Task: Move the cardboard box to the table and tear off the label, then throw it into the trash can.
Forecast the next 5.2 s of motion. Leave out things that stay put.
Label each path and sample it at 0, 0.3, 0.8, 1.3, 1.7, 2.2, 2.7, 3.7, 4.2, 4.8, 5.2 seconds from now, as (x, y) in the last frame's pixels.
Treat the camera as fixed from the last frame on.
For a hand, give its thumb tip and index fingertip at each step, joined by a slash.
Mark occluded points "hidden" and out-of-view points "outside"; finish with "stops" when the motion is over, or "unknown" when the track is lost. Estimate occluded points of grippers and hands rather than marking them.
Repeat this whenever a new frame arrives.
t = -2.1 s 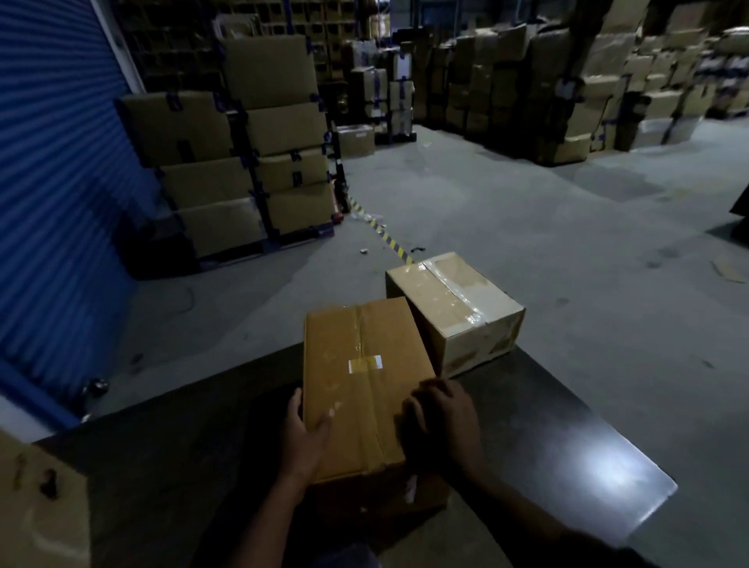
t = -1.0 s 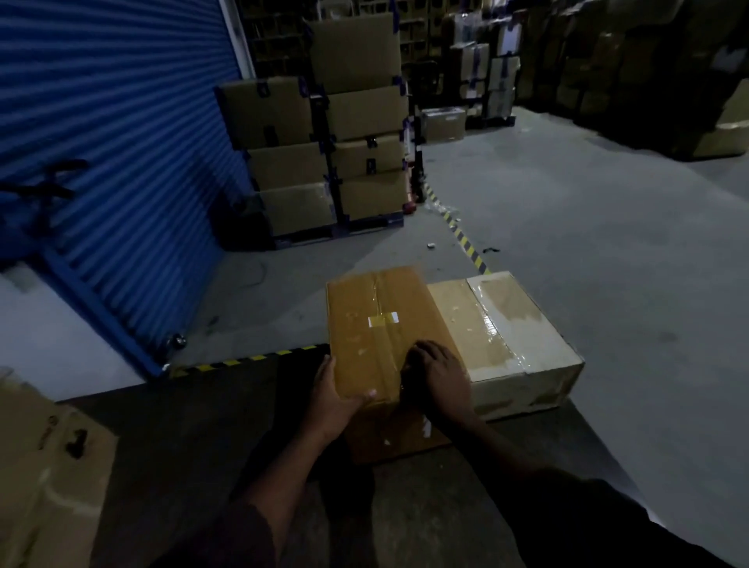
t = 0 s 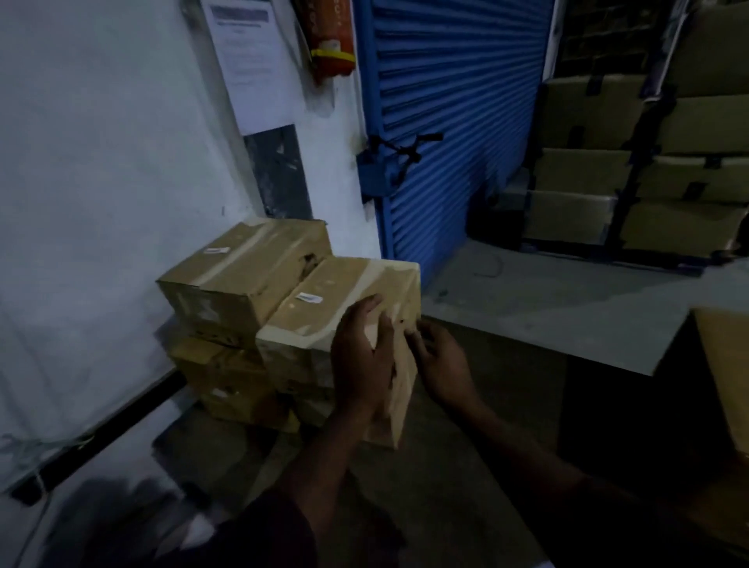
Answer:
tan box with wide white tape: (334, 322) (345, 322) (373, 339) (545, 438) (588, 545) (604, 544) (628, 565) (623, 566) (620, 563) (618, 560) (615, 558)
small white barcode label: (309, 299) (309, 299) (309, 299) (309, 299) (309, 299) (309, 299) (554, 537) (550, 538) (544, 535) (544, 537) (546, 550)
left hand: (384, 315)/(378, 298) (285, 326)/(259, 318) (302, 336)/(287, 349) (480, 410)/(471, 426) (541, 527)/(515, 557) (544, 538)/(523, 562) (552, 536)/(529, 536) (548, 525)/(524, 526) (549, 526)/(518, 528) (548, 520)/(514, 521) (544, 516)/(515, 529)
right hand: (405, 327)/(410, 325) (361, 331)/(384, 323) (409, 339)/(418, 334) (651, 494)/(660, 480) outside outside/(596, 558) (575, 558)/(582, 548) (573, 562)/(583, 542) (573, 557)/(578, 542) (572, 561)/(577, 544) (573, 564)/(576, 557)

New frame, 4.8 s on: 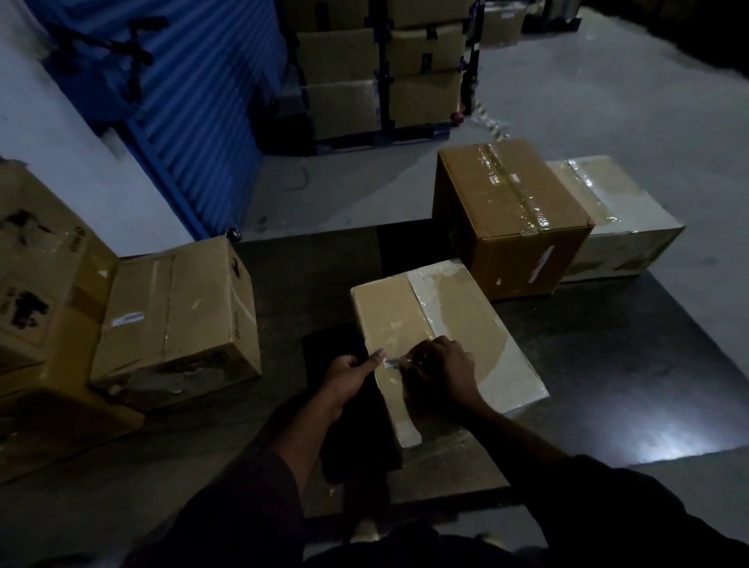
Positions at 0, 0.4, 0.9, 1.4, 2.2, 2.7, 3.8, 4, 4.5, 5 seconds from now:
tan box with wide white tape: (447, 351) (446, 351) (358, 361) (358, 361) (358, 361) (358, 361) (358, 361) (358, 361) (404, 358) (386, 288)
small white barcode label: (392, 363) (396, 370) (439, 341) (606, 410) outside outside hidden hidden hidden hidden
left hand: (386, 348)/(370, 366) (385, 348)/(372, 370) (423, 337)/(413, 340) (578, 382)/(568, 383) outside outside (707, 378)/(699, 365) (583, 328)/(571, 316) (415, 353)/(363, 327) (370, 271)/(320, 250)
right hand: (409, 364)/(410, 352) (410, 365)/(411, 360) (459, 345)/(453, 345) (618, 427)/(613, 423) outside outside (713, 393)/(712, 386) (597, 341)/(591, 337) (480, 351)/(503, 322) (446, 289)/(479, 252)

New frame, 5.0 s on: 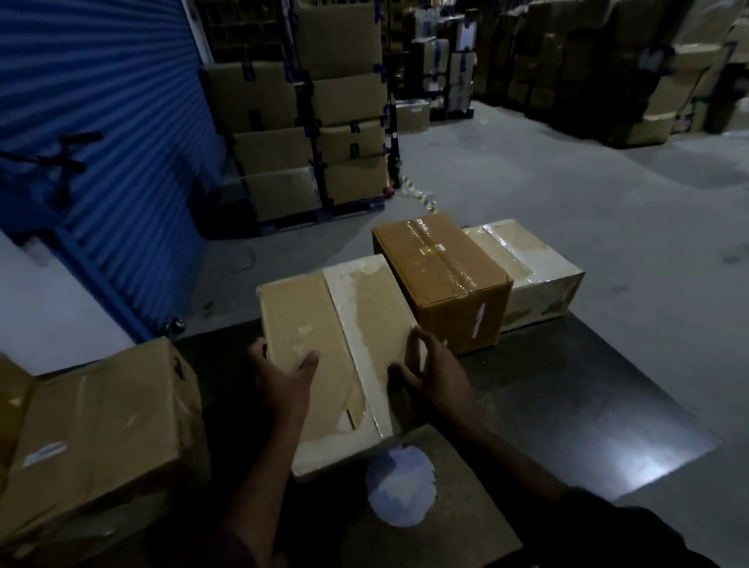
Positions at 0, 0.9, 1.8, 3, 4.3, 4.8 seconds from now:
tan box with wide white tape: (342, 361) (531, 206) (507, 232) hidden hidden hidden
tan box with pale center stripe: hidden hidden hidden outside outside (78, 376)
left hand: (318, 356)/(265, 342) (538, 186)/(499, 165) (513, 212)/(482, 200) (170, 389)/(137, 379) outside outside
right hand: (392, 364)/(416, 323) (599, 186)/(612, 174) (552, 202)/(563, 204) (192, 380)/(199, 362) outside (184, 358)/(206, 349)

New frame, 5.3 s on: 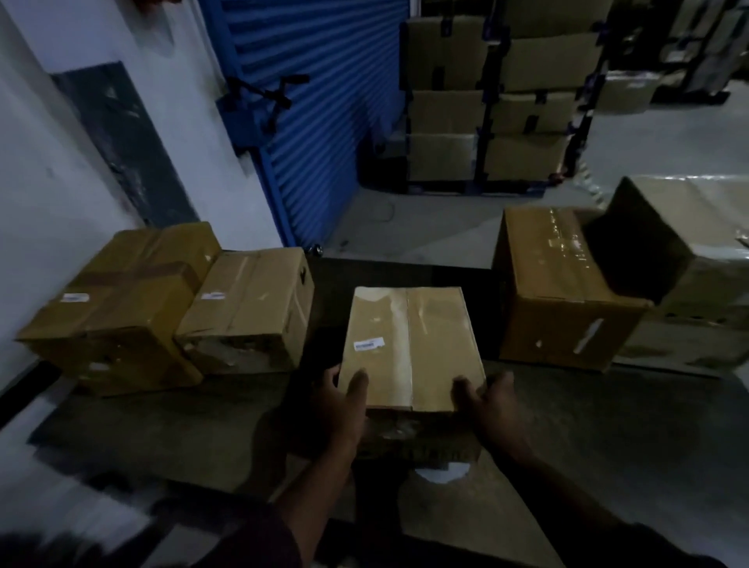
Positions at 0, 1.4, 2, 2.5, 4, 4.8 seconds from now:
tan box with pale center stripe: (412, 363) (438, 388) (439, 390) (439, 390) (446, 392) (418, 383)
small white barcode label: (369, 344) (375, 379) (380, 380) (379, 382) (382, 391) (465, 379)
left hand: (365, 371)/(346, 368) (377, 376)/(360, 385) (372, 379)/(351, 379) (371, 381)/(353, 381) (359, 379)/(355, 382) (447, 395)/(448, 372)
right hand: (459, 377)/(481, 382) (391, 385)/(391, 371) (392, 387)/(399, 373) (390, 390)/(397, 381) (390, 396)/(391, 390) (482, 393)/(482, 389)

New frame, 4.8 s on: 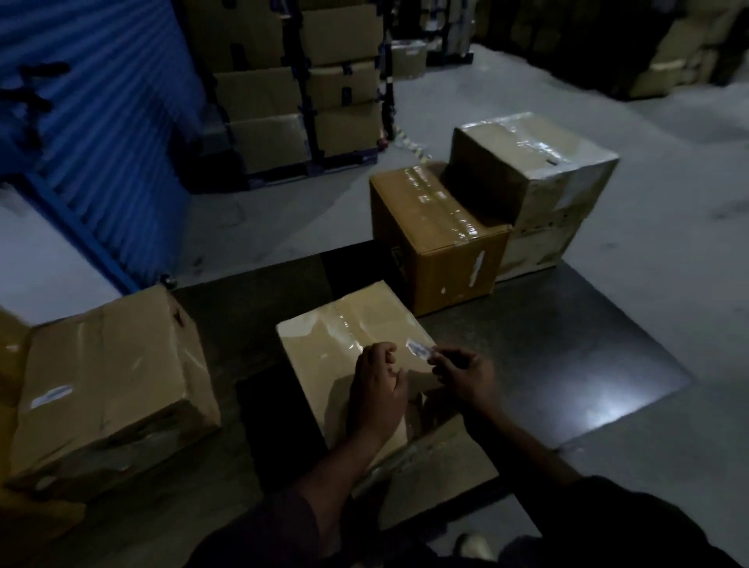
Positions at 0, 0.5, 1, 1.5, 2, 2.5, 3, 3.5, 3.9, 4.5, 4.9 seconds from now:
tan box with pale center stripe: (357, 369) (357, 369) (357, 369) (357, 369) (357, 369) (357, 369) (357, 369) (357, 373) (356, 374) (343, 230) (437, 159)
small white barcode label: (418, 349) (551, 399) (692, 505) (658, 564) hidden hidden hidden hidden hidden hidden hidden
left hand: (403, 371)/(396, 349) (540, 393)/(539, 374) (684, 496)/(682, 481) (642, 543)/(638, 534) (637, 540)/(634, 533) (692, 487)/(683, 484) (572, 368)/(570, 362) (369, 388)/(348, 369) (332, 387)/(298, 394) (306, 230)/(263, 225) (407, 147)/(386, 133)
right hand: (433, 354)/(431, 351) (566, 414)/(566, 415) (707, 519)/(716, 524) outside outside/(648, 567) (698, 493)/(692, 493) (580, 373)/(581, 371) (421, 381)/(431, 347) (406, 377)/(435, 352) (410, 226)/(433, 199) (501, 131)/(512, 127)

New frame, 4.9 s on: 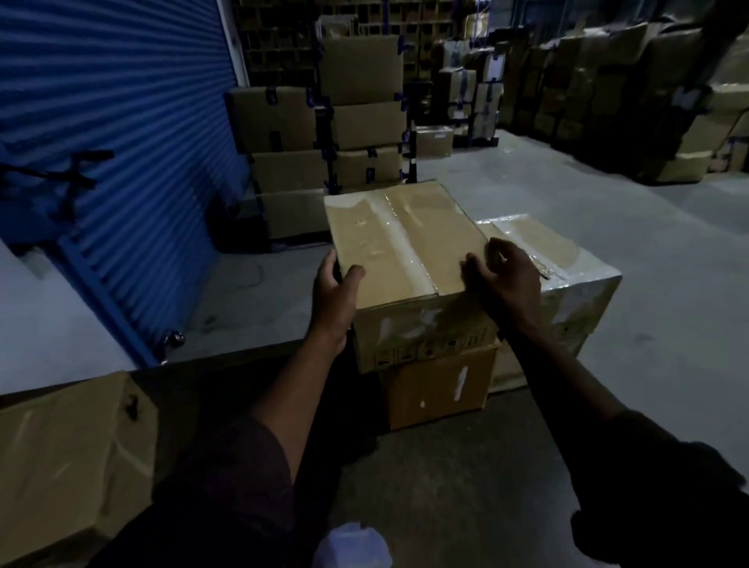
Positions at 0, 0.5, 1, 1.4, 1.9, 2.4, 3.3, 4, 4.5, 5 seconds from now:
tan box with pale center stripe: (412, 269) (428, 279) (420, 286) stops
small tan cardboard box: (70, 468) (70, 468) (70, 468) (70, 468) (86, 467) (108, 463) (301, 478) (329, 483) (341, 486) (343, 489)
small white barcode label: outside outside outside outside outside outside outside outside (265, 524) (262, 526)
left hand: (363, 267)/(348, 248) (386, 260)/(369, 254) (354, 298)/(338, 285) (159, 406)/(146, 396) outside outside (194, 538)/outside (218, 533)/(190, 546) (218, 541)/(201, 534) (211, 537)/(216, 538)
right hand: (468, 256)/(483, 250) (476, 269)/(479, 269) (393, 294)/(392, 279) (187, 407)/(196, 387) (27, 522)/(57, 475) (39, 526)/(90, 465) (319, 517)/(340, 507) (267, 551)/(266, 526) (251, 537)/(255, 521) (247, 542)/(251, 523)

